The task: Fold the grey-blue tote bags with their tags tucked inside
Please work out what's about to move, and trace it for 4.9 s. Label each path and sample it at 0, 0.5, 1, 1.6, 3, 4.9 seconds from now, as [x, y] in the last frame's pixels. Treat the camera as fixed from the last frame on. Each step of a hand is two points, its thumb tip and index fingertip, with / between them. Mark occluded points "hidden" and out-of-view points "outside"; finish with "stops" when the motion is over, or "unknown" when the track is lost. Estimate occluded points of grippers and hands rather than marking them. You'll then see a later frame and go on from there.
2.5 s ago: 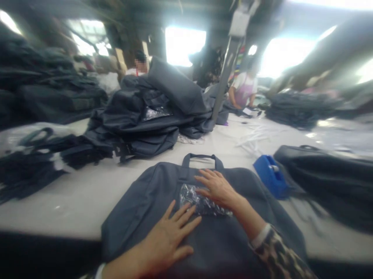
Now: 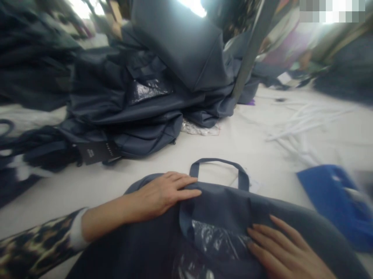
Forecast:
grey-blue tote bag: [216, 232] [210, 237] [211, 237] [212, 238] [203, 213] [220, 271]
left hand: [181, 193]/[203, 192] [199, 232]/[221, 220] [208, 219]/[212, 212] [220, 264]/[206, 247] [210, 234]/[208, 241] [217, 199]/[218, 191]
right hand: [267, 255]/[251, 247] [232, 217]/[234, 220] [235, 211]/[234, 213] [223, 251]/[229, 251] [241, 214]/[245, 224] [249, 253]/[243, 239]

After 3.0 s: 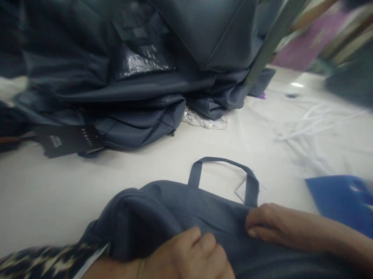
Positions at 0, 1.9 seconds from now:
grey-blue tote bag: [210, 236] outside
left hand: [218, 266]/[215, 276] [223, 211]/[224, 200]
right hand: [252, 232]/[256, 245] outside/[258, 270]

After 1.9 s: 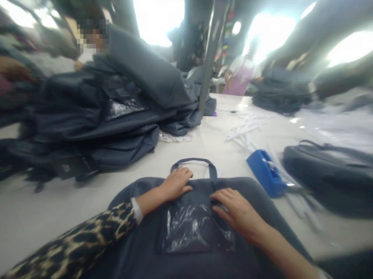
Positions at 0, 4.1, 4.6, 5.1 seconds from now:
grey-blue tote bag: [195, 229] [185, 235] [186, 243] [185, 225]
left hand: [191, 187]/[191, 181] outside [181, 255]/[190, 219] [179, 260]/[188, 221]
right hand: [212, 210]/[209, 204] outside/[184, 257] [191, 241]/[181, 233] [171, 157]/[174, 159]

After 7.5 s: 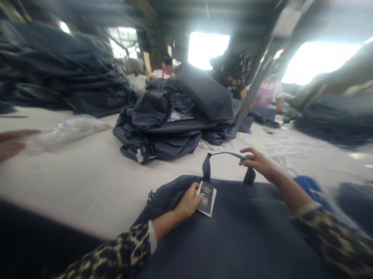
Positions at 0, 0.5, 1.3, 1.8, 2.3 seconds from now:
grey-blue tote bag: [224, 232] [227, 247] [230, 252] [233, 253] [226, 246]
left hand: [207, 194]/[203, 190] [206, 191]/[206, 193] [209, 211]/[201, 210] [210, 222]/[221, 206] [209, 228]/[224, 222]
right hand: [243, 162]/[239, 153] [229, 239]/[220, 232] [221, 263]/[215, 229] [225, 271]/[218, 239] outside

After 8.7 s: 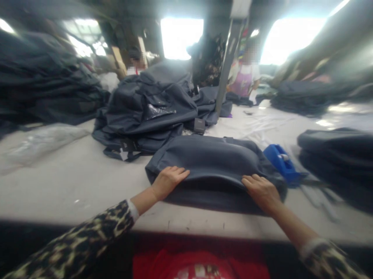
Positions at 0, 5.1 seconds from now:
grey-blue tote bag: [214, 172] [206, 168]
left hand: [179, 174]/[189, 172] [193, 171]/[193, 176]

